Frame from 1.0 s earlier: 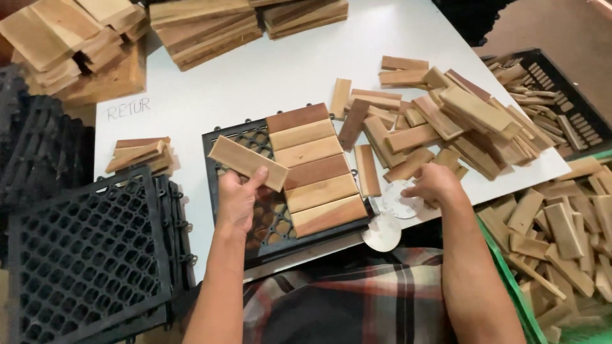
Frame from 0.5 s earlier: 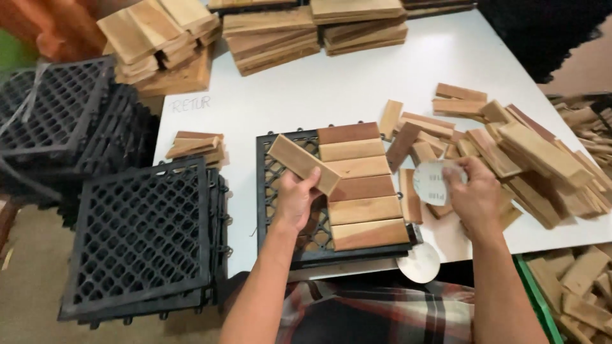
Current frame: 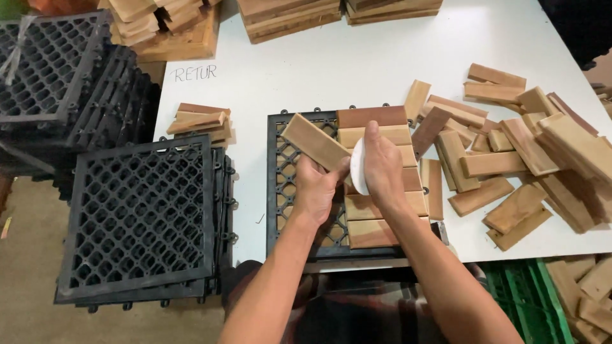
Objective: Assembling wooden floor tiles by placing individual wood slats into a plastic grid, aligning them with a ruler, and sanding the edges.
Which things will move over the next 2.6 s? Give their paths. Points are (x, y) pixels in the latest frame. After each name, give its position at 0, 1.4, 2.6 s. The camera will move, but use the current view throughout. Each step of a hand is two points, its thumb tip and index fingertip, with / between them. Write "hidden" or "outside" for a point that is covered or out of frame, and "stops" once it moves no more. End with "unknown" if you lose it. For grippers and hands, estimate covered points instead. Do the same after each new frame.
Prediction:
light wooden slat: (317, 143) (315, 143) (303, 143)
round sandpaper disc: (358, 166) (366, 174) (360, 153)
left hand: (352, 162)/(333, 145) (344, 166)/(323, 135) (329, 149)/(311, 138)
right hand: (367, 120)/(355, 158) (388, 122)/(376, 160) (361, 159)/(356, 136)

